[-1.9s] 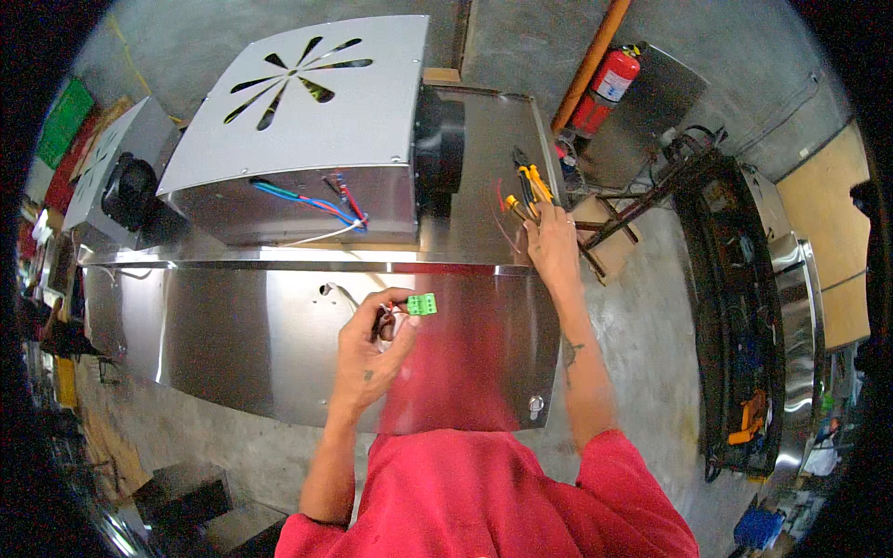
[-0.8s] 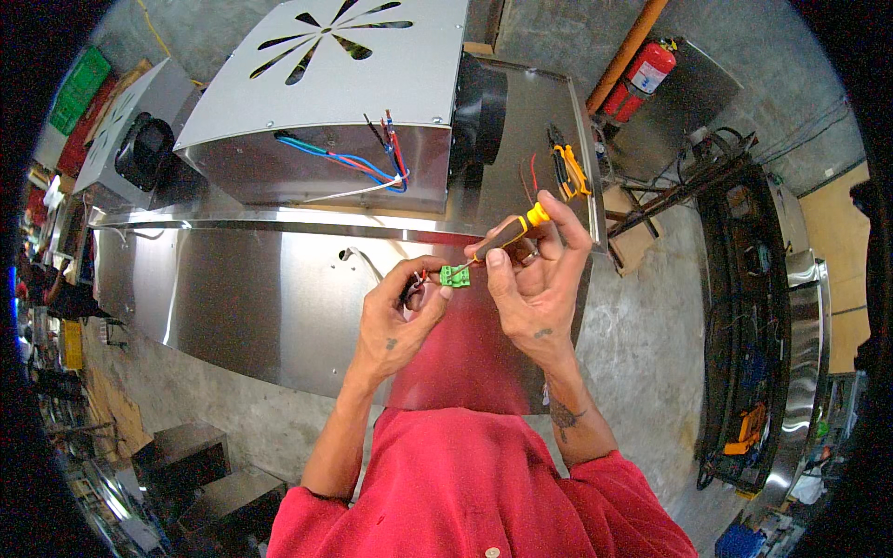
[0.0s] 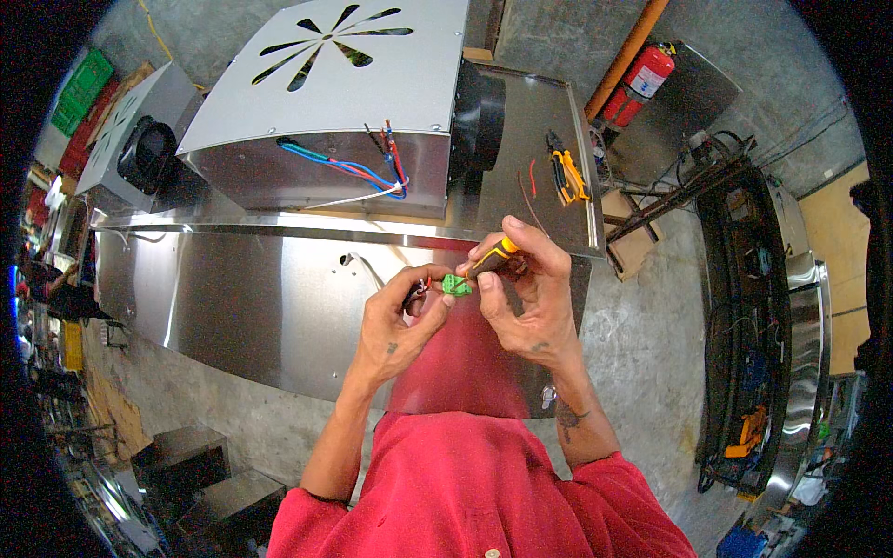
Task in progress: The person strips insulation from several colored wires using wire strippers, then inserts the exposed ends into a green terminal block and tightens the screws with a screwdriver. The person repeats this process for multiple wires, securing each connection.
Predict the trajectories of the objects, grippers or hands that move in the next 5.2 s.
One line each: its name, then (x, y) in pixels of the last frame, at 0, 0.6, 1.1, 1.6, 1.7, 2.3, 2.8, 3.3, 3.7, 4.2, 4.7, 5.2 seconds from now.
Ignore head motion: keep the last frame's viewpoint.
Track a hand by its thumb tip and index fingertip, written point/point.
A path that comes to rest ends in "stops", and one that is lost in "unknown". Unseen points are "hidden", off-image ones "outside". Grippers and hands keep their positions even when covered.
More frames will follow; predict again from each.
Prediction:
right hand: (479, 283)/(507, 222) (474, 286)/(507, 223) (471, 286)/(498, 225) (470, 287)/(499, 229) (471, 284)/(498, 226) (477, 283)/(506, 234) (477, 289)/(501, 238) (475, 290)/(505, 236) (482, 283)/(511, 234) (482, 282)/(506, 236) (480, 277)/(526, 239) (460, 273)/(478, 232)

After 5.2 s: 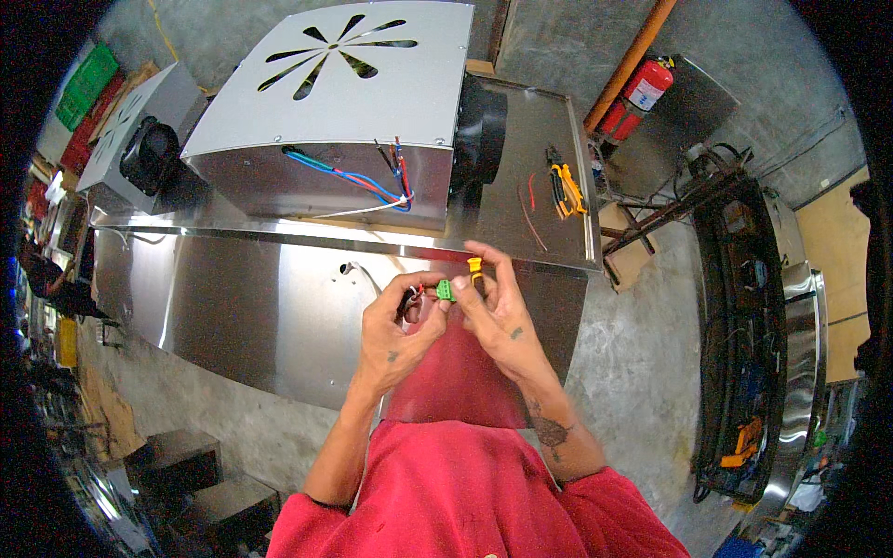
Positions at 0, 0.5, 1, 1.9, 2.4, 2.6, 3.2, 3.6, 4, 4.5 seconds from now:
left hand: (442, 304)/(433, 278) (434, 306)/(428, 296) (428, 293)/(415, 276) (417, 280)/(414, 275) (420, 277)/(412, 265) (424, 279)/(416, 266) (423, 285)/(418, 273) (422, 289)/(418, 278) (425, 293)/(423, 284) (430, 293)/(421, 284)

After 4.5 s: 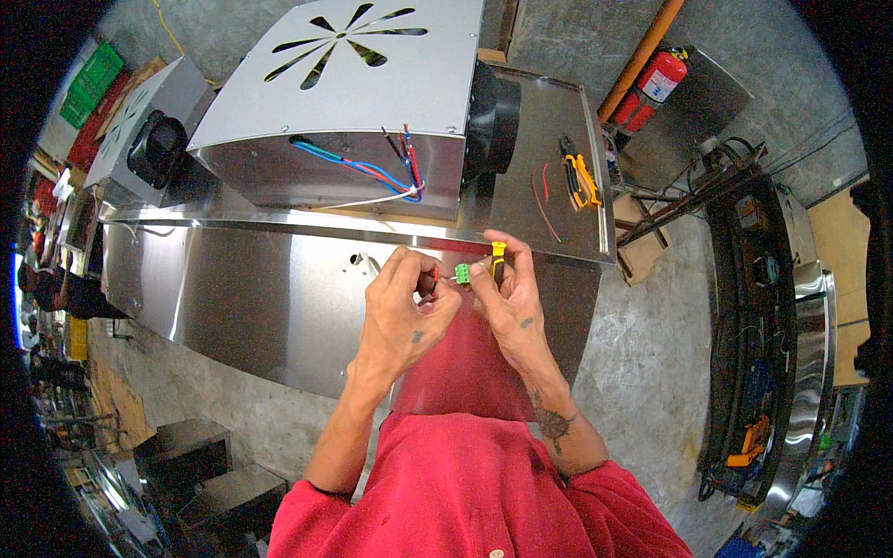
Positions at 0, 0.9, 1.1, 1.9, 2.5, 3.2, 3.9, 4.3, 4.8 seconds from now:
green terminal block: (462, 273) (466, 272) (469, 276) (469, 280) (475, 286) stops
yellow and black screwdriver: (497, 264) (501, 265) (513, 251) (523, 250) (510, 256) (486, 272) (496, 267) stops
white cable with colored wires: (430, 289) (438, 286) (434, 289) (434, 292) (440, 295) (442, 299) stops
left hand: (444, 284)/(435, 275) (467, 291)/(462, 260) (463, 294)/(459, 265) (464, 299)/(459, 270) (464, 301)/(466, 275) (469, 304)/(467, 277) stops
right hand: (473, 270)/(489, 236) (479, 268)/(490, 237) (509, 259)/(508, 225) (512, 262)/(554, 217) (502, 270)/(525, 227) (489, 286)/(489, 252) (493, 286)/(496, 247) (492, 287)/(503, 252) (495, 287)/(504, 251)

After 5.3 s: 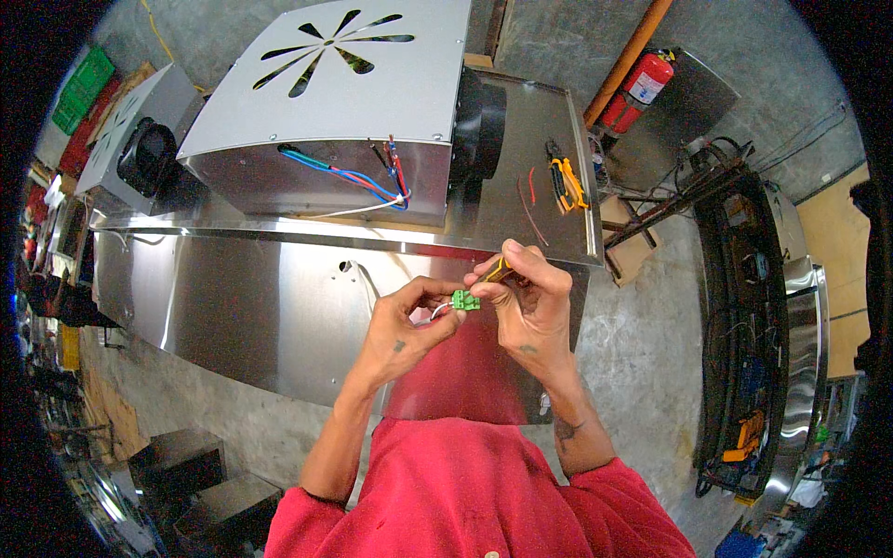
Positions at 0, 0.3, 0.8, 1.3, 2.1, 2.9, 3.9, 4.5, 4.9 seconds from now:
green terminal block: (465, 300) (461, 295) (460, 300) (464, 300) (462, 285) (466, 280) (459, 284) (466, 276) (458, 279)
yellow and black screwdriver: (494, 271) (492, 273) (493, 275) (486, 280) (497, 270) (496, 268) (494, 273) (487, 266) (439, 292)
white cable with colored wires: (433, 311) (429, 308) (430, 311) (434, 312) (421, 299) (423, 305) (426, 289) (429, 281) (413, 282)
left hand: (458, 314)/(456, 290) (454, 311)/(451, 286) (456, 314)/(453, 289) (463, 315)/(456, 291) (443, 299)/(441, 275) (442, 307)/(436, 284) (423, 283)/(414, 276) (423, 286)/(414, 275) (407, 282)/(398, 271)
right hand: (482, 285)/(505, 250) (481, 288)/(500, 253) (479, 288)/(505, 251) (480, 289)/(497, 255) (476, 276)/(491, 239) (479, 264)/(483, 246) (472, 280)/(486, 243) (465, 286)/(476, 249) (405, 309)/(410, 282)

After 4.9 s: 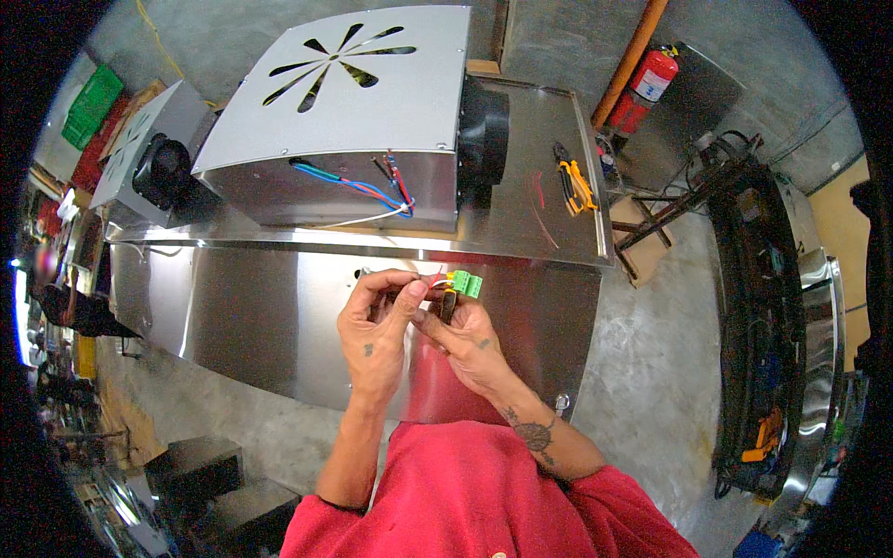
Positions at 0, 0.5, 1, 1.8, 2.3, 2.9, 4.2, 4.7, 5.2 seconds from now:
green terminal block: (466, 283) (443, 316) (431, 323) (464, 308) (468, 300) (465, 301) (456, 340) (455, 334) (460, 316)
yellow and black screwdriver: (449, 297) (414, 306) (407, 306) (480, 298) (489, 297) (489, 298) (472, 316) (500, 290) (494, 298)
white cable with colored wires: (423, 287) (392, 303) (388, 308) (422, 298) (435, 315) (440, 320) (429, 328) stops
left hand: (417, 287)/(408, 278) (395, 307)/(382, 300) (383, 308)/(370, 312) (414, 291)/(404, 282) (437, 310)/(431, 301) (442, 318)/(438, 310) stops
right hand: (416, 314)/(421, 287) (382, 314)/(385, 302) (385, 318)/(380, 303) (448, 316)/(449, 291) (475, 301)/(465, 283) (483, 296)/(464, 281) (460, 333)/(457, 313) (473, 295)/(469, 303) (471, 304)/(468, 298)

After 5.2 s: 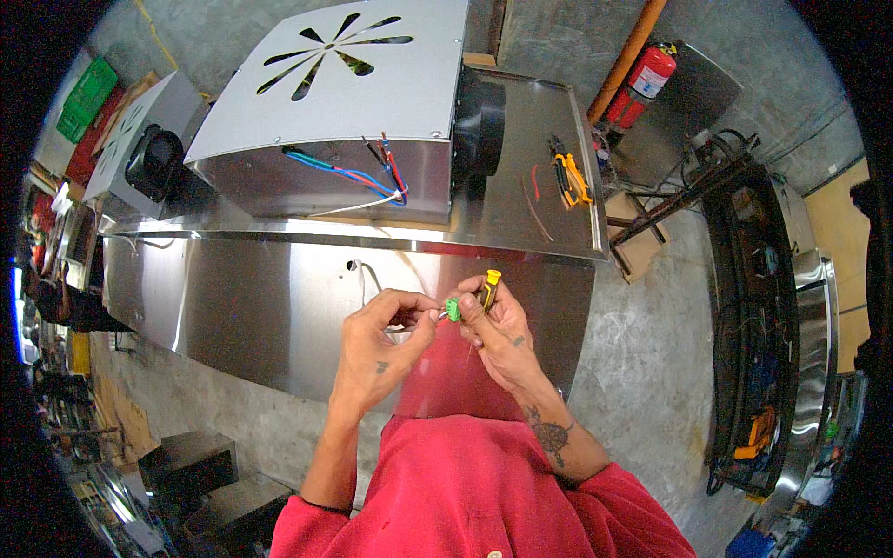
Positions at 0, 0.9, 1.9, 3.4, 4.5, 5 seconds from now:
green terminal block: (453, 308) (448, 312) (457, 333) (466, 308) (459, 346) (456, 343)
yellow and black screwdriver: (488, 290) (485, 291) (476, 298) (507, 230) stops
yellow and black wire strippers: (569, 173) (569, 173) (569, 173) (552, 215) (472, 320) (467, 317)
white cable with colored wires: (427, 318) (422, 324) (429, 319) (443, 295) (441, 314) (439, 314)
left hand: (431, 314)/(426, 306) (435, 317)/(428, 321) (432, 316)/(423, 305) (447, 292)/(436, 282) (448, 308)/(434, 303) (442, 308)/(435, 300)
right hand: (464, 296)/(462, 290) (451, 303)/(456, 290) (452, 316)/(445, 295) (543, 223)/(553, 221) (470, 347)/(476, 341) (467, 342)/(472, 331)

